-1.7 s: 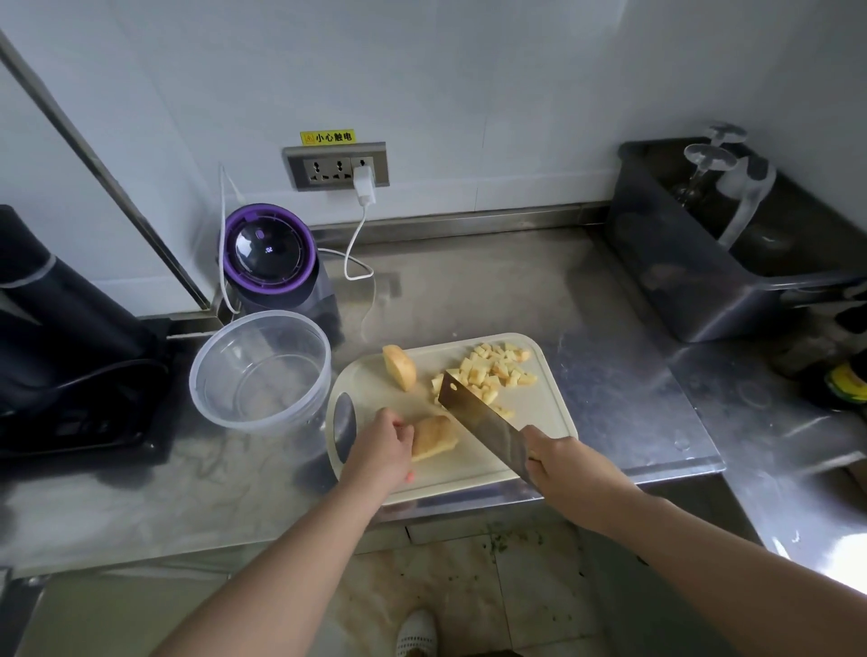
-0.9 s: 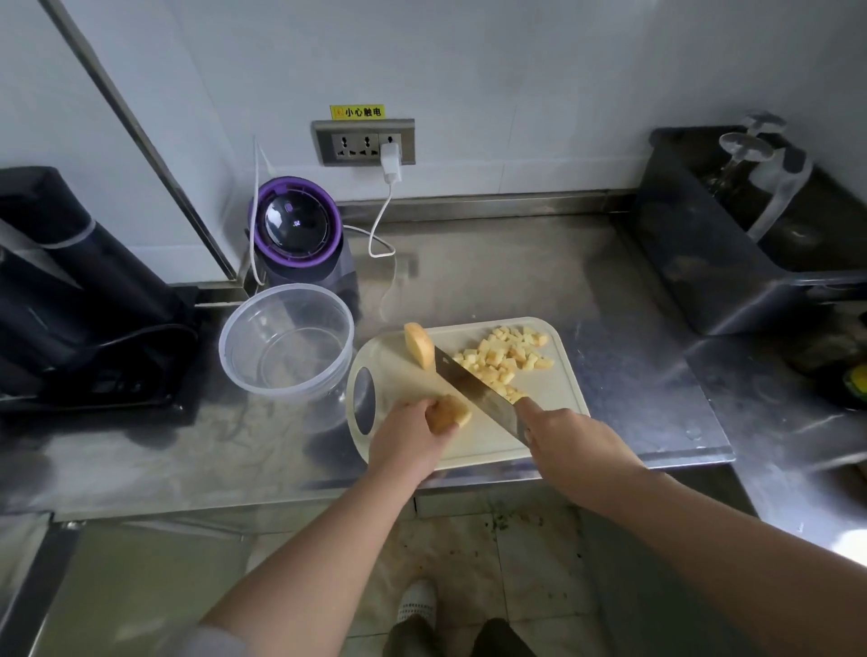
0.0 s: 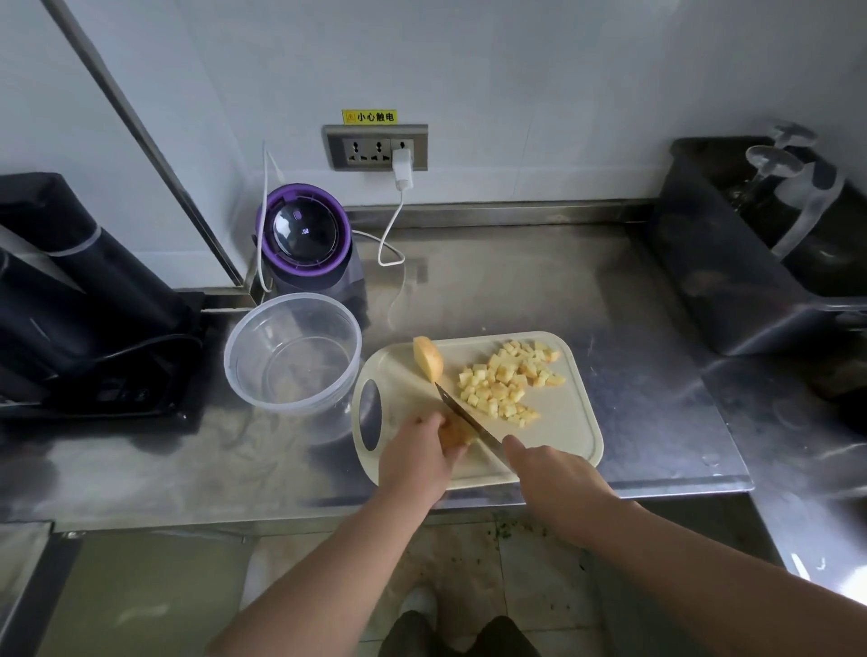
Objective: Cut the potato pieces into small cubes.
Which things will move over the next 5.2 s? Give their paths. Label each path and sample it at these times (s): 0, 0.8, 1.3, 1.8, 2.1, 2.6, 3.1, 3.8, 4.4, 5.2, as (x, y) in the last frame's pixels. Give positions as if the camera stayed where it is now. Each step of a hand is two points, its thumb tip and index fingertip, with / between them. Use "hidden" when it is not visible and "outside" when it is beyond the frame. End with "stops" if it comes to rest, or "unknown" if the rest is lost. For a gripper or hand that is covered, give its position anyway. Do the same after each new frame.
steel cleaver: (475, 425) (479, 426) (468, 427) (476, 418) (472, 429) (460, 428) (469, 428) (458, 426) (461, 428) (454, 431)
left hand: (464, 431)/(448, 414) (462, 433)/(444, 415) (462, 436)/(444, 417) (461, 434)/(444, 413) (461, 435)/(444, 419) (458, 435)/(442, 416) (458, 440)/(443, 422) stops
right hand: (533, 474)/(506, 444) (542, 482)/(514, 442) (524, 481)/(499, 441) (529, 479)/(507, 433) (535, 490)/(507, 450) (514, 484)/(493, 451) (529, 492)/(503, 452) (513, 480)/(491, 451) (525, 488)/(498, 444) (506, 487)/(484, 450)

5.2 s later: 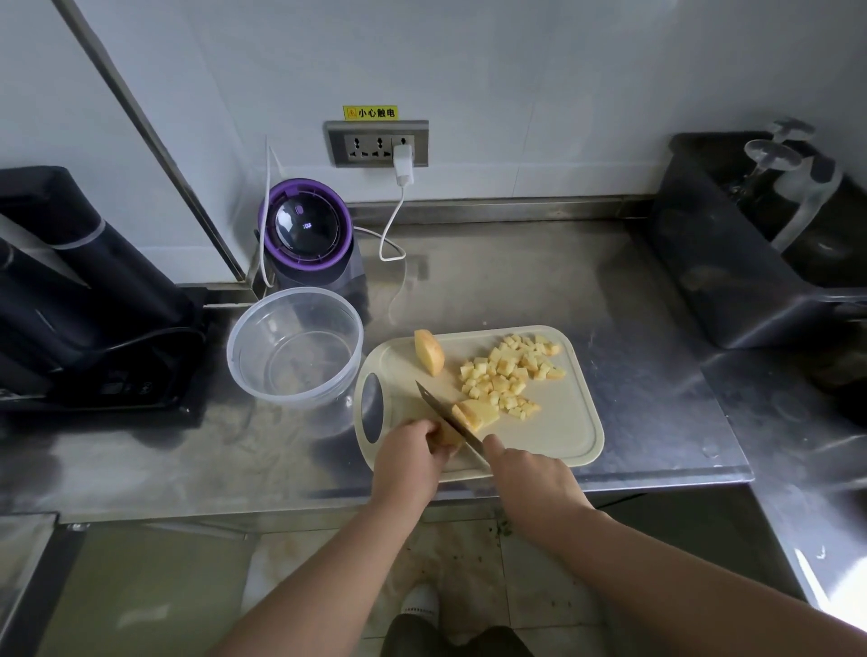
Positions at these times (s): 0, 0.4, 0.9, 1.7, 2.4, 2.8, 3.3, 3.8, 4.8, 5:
steel cleaver: (455, 423) (458, 421) (448, 424) (450, 420) (445, 423) stops
left hand: (455, 434)/(442, 421) (449, 436)/(436, 417) (453, 436)/(445, 431) (449, 443)/(441, 433) (447, 442)/(443, 435) (442, 442)/(441, 437) (445, 442)/(441, 442) (439, 444)/(438, 443) stops
right hand: (508, 477)/(485, 441) (518, 480)/(488, 423) (510, 483)/(478, 431) (513, 479)/(480, 429) (505, 481)/(473, 430) (508, 487)/(476, 436) (499, 488)/(467, 440) (509, 486)/(477, 439) (505, 488)/(471, 435) (502, 493)/(471, 442)

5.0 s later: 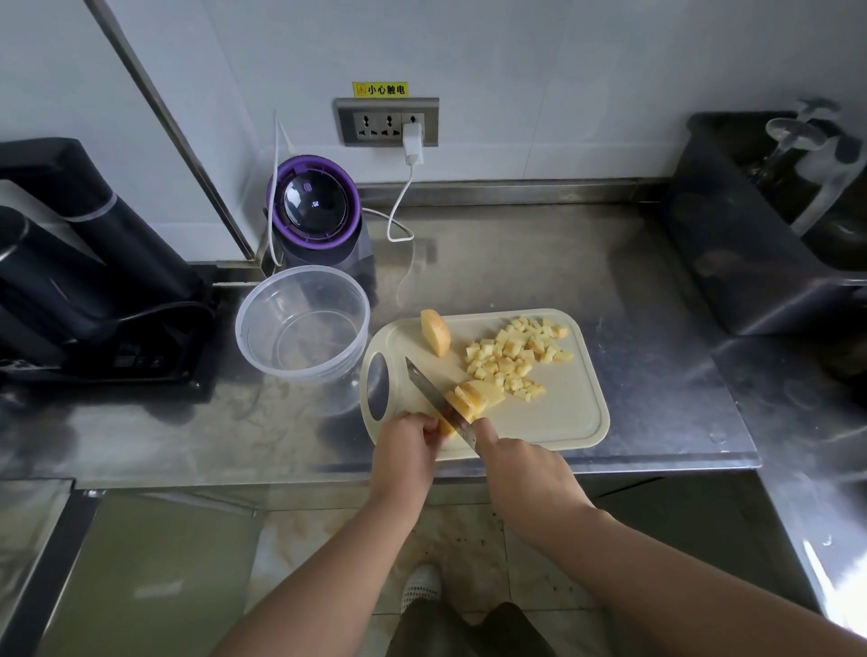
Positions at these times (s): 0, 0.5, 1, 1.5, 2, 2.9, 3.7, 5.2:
steel cleaver: (444, 404) (436, 405) (433, 402) (435, 405) (422, 408) (512, 364) (607, 423) (653, 375)
left hand: (445, 421)/(438, 421) (445, 428)/(442, 433) (446, 427)/(439, 430) (443, 430)/(438, 435) (442, 427)/(435, 432) (439, 426)/(431, 428) (546, 403)/(549, 401) (561, 396)/(571, 383)
right hand: (505, 471)/(475, 420) (498, 471)/(467, 419) (492, 462)/(463, 413) (500, 468)/(467, 422) (481, 469)/(455, 421) (556, 410)/(546, 378) (673, 496)/(649, 467) (693, 427)/(706, 424)

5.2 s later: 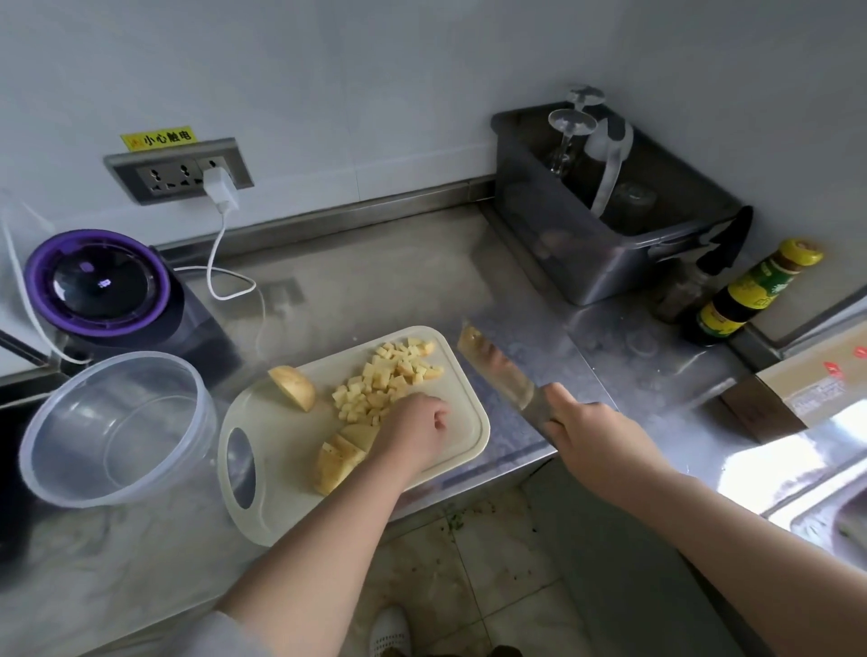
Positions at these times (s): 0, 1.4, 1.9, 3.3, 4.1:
steel cleaver: (504, 375) (421, 420) (400, 443) (387, 425) (383, 434)
yellow potato piece: (343, 458) (335, 467) (334, 463) (283, 437) (278, 441)
left hand: (437, 415)/(446, 398) (346, 441)/(337, 421) (328, 428)/(326, 424) (309, 445)/(265, 407) (305, 474)/(285, 447)
right hand: (549, 415)/(557, 410) (474, 449)/(461, 435) (452, 475)/(435, 451) (435, 453)/(425, 431) (429, 462)/(418, 436)

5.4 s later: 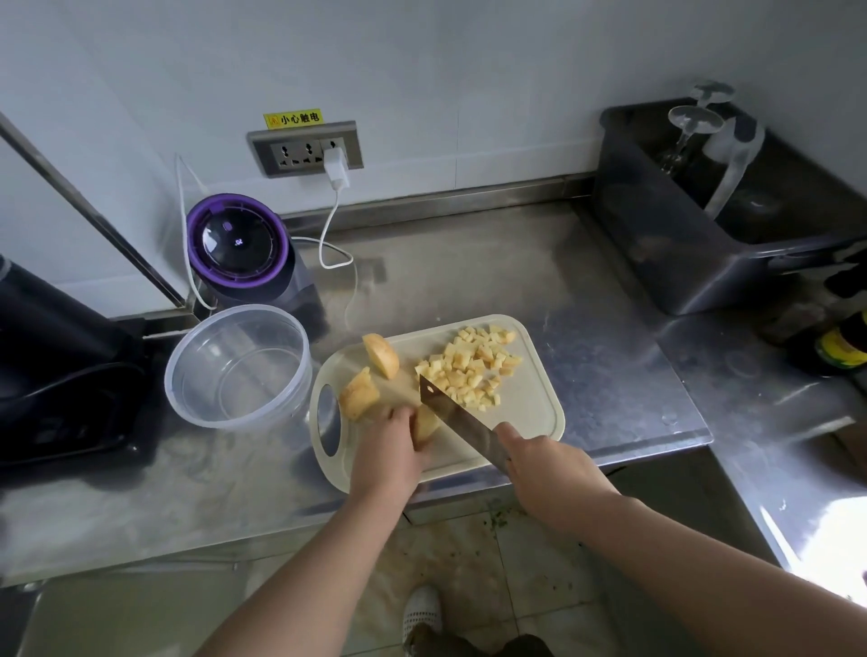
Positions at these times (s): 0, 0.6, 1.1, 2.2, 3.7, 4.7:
steel cleaver: (466, 424) (451, 425) (451, 423) (433, 411) (434, 419) (430, 428)
left hand: (427, 433)/(418, 409) (418, 411)/(419, 426) (418, 407)/(424, 414) (417, 407)/(422, 417) (416, 411)/(419, 421) (415, 422)/(412, 426)
right hand: (526, 468)/(500, 436) (515, 474)/(484, 448) (514, 474)/(485, 446) (501, 461)/(466, 423) (498, 476)/(466, 439) (499, 485)/(467, 453)

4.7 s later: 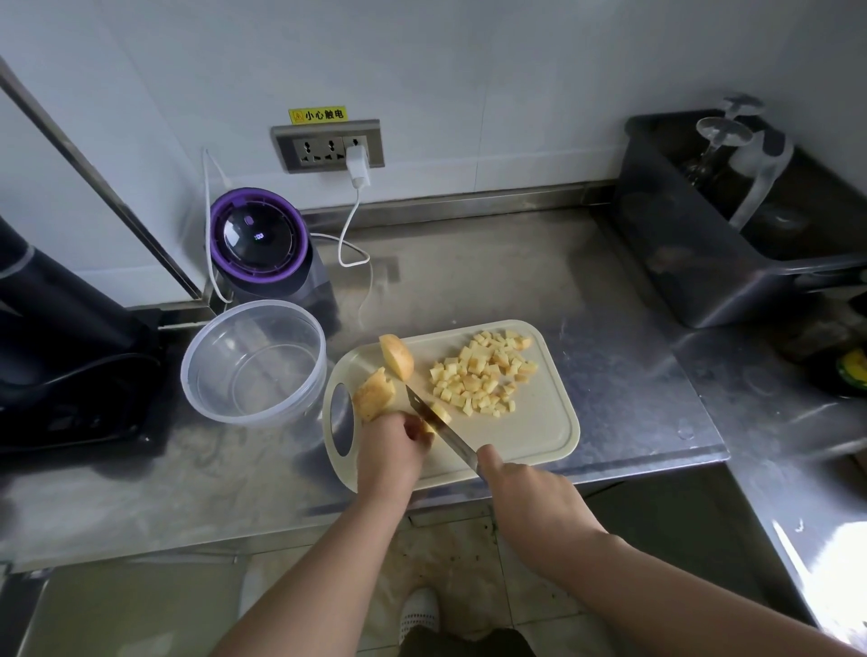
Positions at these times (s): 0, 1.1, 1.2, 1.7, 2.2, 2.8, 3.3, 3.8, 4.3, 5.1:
steel cleaver: (446, 432) (443, 432) (443, 435) (465, 447) (488, 394) (492, 396) (514, 396) (513, 400) (503, 407) (520, 406)
yellow potato piece: (432, 420) (431, 420) (432, 419) (430, 420) (433, 421) (433, 421) (433, 421) (434, 423) (449, 426) (464, 422)
left hand: (428, 425)/(425, 429) (423, 422)/(418, 418) (422, 421)/(418, 419) (427, 425)/(419, 418) (398, 375)/(403, 368) (400, 388)/(397, 389) (437, 380)/(459, 371) (429, 416)/(450, 395) (460, 430)/(448, 403) (471, 417)/(473, 406)
right hand: (514, 493)/(482, 460) (507, 494)/(475, 446) (504, 500)/(474, 449) (522, 498)/(495, 464) (540, 440)/(519, 401) (535, 442)/(521, 401) (559, 438)/(545, 411) (554, 450)/(543, 413) (549, 448)/(539, 426) (564, 451)/(553, 427)

